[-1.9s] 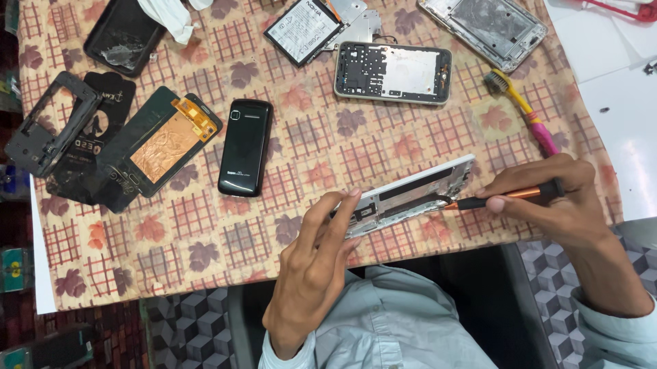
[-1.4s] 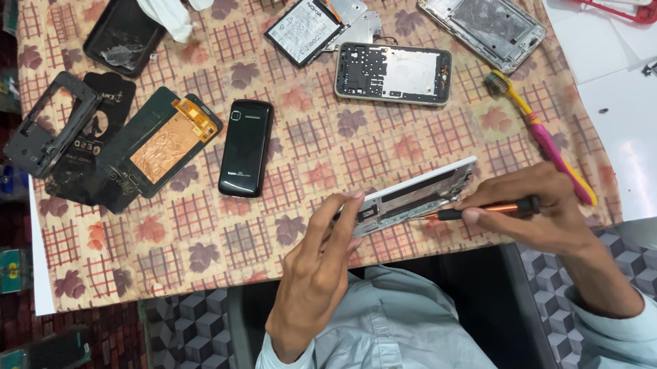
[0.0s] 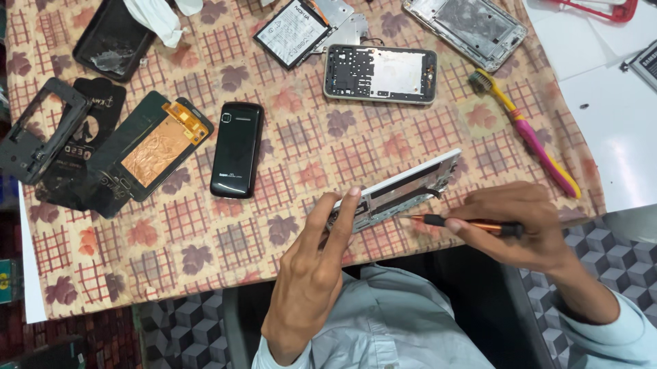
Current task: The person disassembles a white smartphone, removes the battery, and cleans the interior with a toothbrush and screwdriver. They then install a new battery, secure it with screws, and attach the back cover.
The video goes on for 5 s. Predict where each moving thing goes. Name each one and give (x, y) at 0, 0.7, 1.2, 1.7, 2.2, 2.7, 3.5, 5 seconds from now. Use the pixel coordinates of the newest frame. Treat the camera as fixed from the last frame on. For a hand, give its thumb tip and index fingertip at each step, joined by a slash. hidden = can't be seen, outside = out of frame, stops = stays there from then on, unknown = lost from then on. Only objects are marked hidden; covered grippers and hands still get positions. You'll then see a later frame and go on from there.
white smartphone chassis: (398, 193) (398, 191) (395, 194) (387, 197) (380, 193) (379, 183) (374, 185) (346, 221)
black and orange screwdriver: (464, 223) (487, 213) (447, 227) (410, 251) (408, 243) (389, 240) (491, 153) (513, 122)
left hand: (322, 250)/(355, 193) (323, 250)/(353, 193) (338, 245)/(347, 188) (345, 247)/(332, 183) (345, 253)/(308, 181) (335, 243)/(310, 176) (334, 244)/(307, 176) (361, 284)/(274, 209)
right hand: (453, 224)/(451, 214) (472, 207)/(476, 206) (435, 219)/(433, 218) (405, 239)/(403, 235) (405, 241)/(400, 226) (397, 243)/(380, 223) (497, 157)/(502, 139) (512, 129)/(526, 126)

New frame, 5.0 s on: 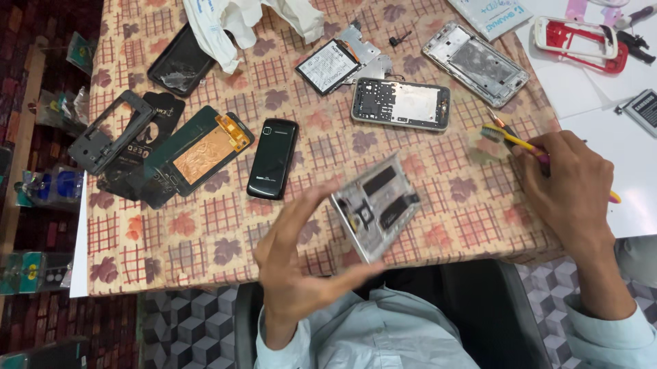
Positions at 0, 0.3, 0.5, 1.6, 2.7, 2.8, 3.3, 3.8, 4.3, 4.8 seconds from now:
white smartphone chassis: (377, 207) (420, 282) (452, 313) (364, 228) (356, 196) (355, 194) (354, 180) (360, 168) stops
yellow and pink toothbrush: (544, 160) (546, 148) (540, 142) (412, 283) (410, 273) (406, 271) (385, 256) (385, 229) (452, 203) (464, 180)
left hand: (384, 268)/(320, 189) outside/(381, 337) outside/(390, 352) (398, 303)/(334, 271) (379, 266)/(318, 249) (377, 265)/(320, 251) (370, 247)/(323, 238) (367, 237)/(325, 221) (366, 233)/(323, 202) (364, 231)/(333, 210)
right hand: (521, 154)/(534, 153) (518, 153)/(534, 130) (514, 155)/(533, 130) (432, 305)/(403, 270) (425, 293)/(394, 257) (413, 289)/(384, 254) (397, 276)/(366, 235) (399, 254)/(372, 212) (447, 221)/(441, 185) (469, 193)/(464, 172)

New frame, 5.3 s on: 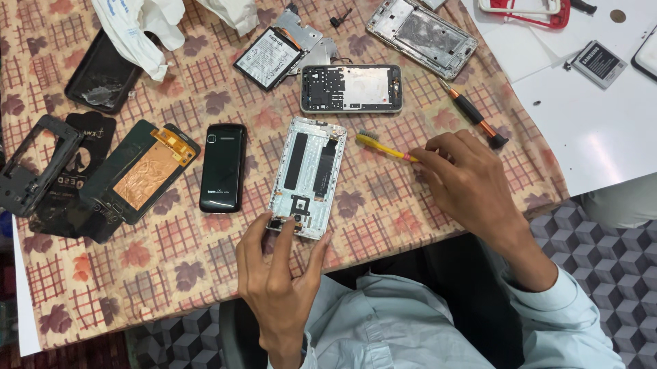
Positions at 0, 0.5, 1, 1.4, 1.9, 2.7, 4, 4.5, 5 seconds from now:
white smartphone chassis: (308, 178) (307, 182) (310, 186) (307, 191) (301, 194) (301, 190) (299, 190) (296, 193) (295, 196)
Nokia battery on metal plate: (267, 58) (267, 58) (267, 58) (267, 58) (267, 58) (267, 58) (260, 57) (268, 5) outside
left hand: (323, 239)/(290, 222) (317, 242)/(286, 219) (321, 243)/(279, 207) (308, 245)/(271, 206) (302, 251)/(266, 210) (298, 246)/(263, 210) (298, 246)/(258, 211) (295, 249)/(258, 215) (302, 254)/(257, 217)
right hand: (418, 170)/(414, 153) (418, 170)/(414, 150) (418, 173)/(414, 149) (427, 172)/(425, 144) (433, 144)/(424, 112) (400, 277)/(395, 248) (256, 92)/(277, 55) (288, 45)/(258, 13) outside

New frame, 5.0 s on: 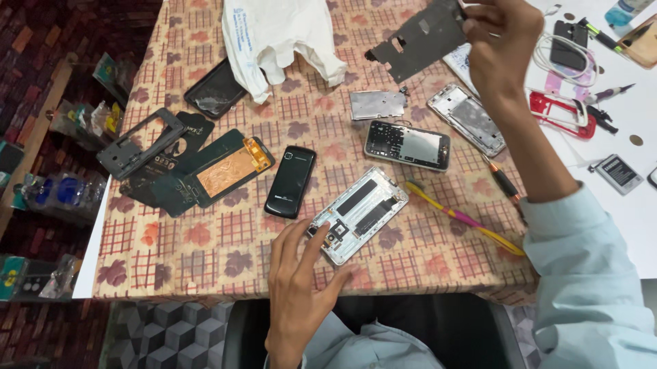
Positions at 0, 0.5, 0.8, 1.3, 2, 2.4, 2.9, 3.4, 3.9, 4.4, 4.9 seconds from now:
Nokia battery on metal plate: (441, 28) (414, 267) (391, 284) (384, 253) (393, 253) (388, 240) (382, 249) (390, 260) (388, 253) (398, 208) (372, 205)
left hand: (352, 268)/(325, 224) (366, 281)/(378, 261) (329, 261)/(388, 242) (330, 242)/(379, 219) (338, 222)/(400, 209) (350, 232)/(388, 208) (351, 247)/(378, 213) (338, 249)/(383, 221) (342, 263)/(378, 216) (349, 270)/(306, 225) (336, 263)/(306, 213)
right hand: (473, 24)/outside (450, 304)/(445, 294) (442, 329)/(427, 319) (403, 281)/(403, 271) (390, 279)/(393, 275) (380, 282)/(398, 244) (372, 289)/(389, 246) (367, 287)/(391, 263) (380, 286)/(396, 245) (420, 233)/(380, 200) (388, 228)/(341, 199)

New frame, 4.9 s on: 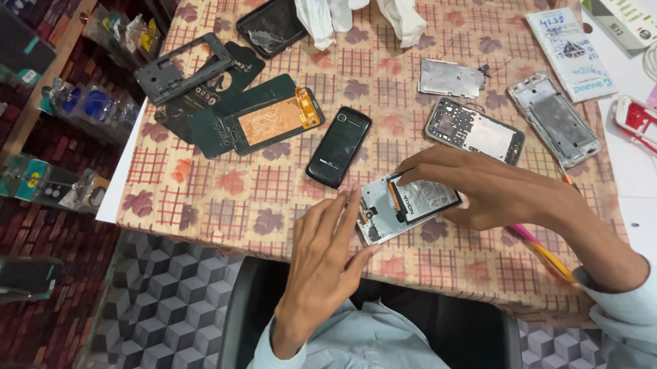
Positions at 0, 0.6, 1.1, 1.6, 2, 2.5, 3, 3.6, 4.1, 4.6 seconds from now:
yellow and pink toothbrush: (524, 234) (524, 234) (524, 234) (524, 234) (524, 234) (514, 218) (526, 224) (494, 232) (476, 230) (584, 236)
left hand: (373, 249)/(354, 189) (367, 245)/(354, 186) (360, 241)/(359, 198) (393, 258)/(398, 226) (390, 244)/(399, 215) (403, 242)/(413, 212) (419, 233)/(428, 207) (420, 234)/(434, 208) (425, 233)/(433, 207) (429, 233)/(434, 211)
right hand: (438, 225)/(393, 182) (432, 230)/(394, 192) (425, 222)/(397, 203) (421, 225)/(403, 210) (480, 204)/(465, 185) (517, 244)/(504, 216) (526, 247)/(508, 224) (493, 263)/(480, 227) (477, 278)/(475, 228) (575, 257)/(569, 219)

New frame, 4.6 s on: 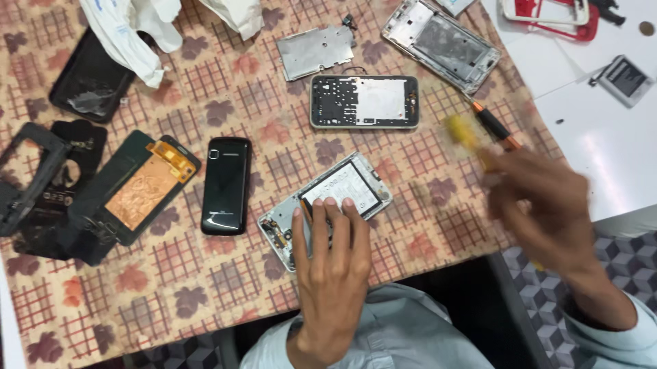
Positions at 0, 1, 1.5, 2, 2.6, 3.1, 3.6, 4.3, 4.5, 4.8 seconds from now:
black and orange screwdriver: (494, 126) (494, 126) (494, 126) (485, 126) (465, 218) (429, 211) stops
yellow and pink toothbrush: (492, 170) (404, 212) (427, 186) (450, 199) stops
left hand: (350, 226)/(345, 204) (342, 233)/(353, 197) (348, 231)/(353, 192) (347, 233)/(355, 196) stops
right hand: (493, 192)/(474, 158) (425, 237)/(395, 202) (439, 205)/(414, 170) (483, 138)/(493, 112) (463, 226)/(458, 205) (434, 220)/(429, 202) stops

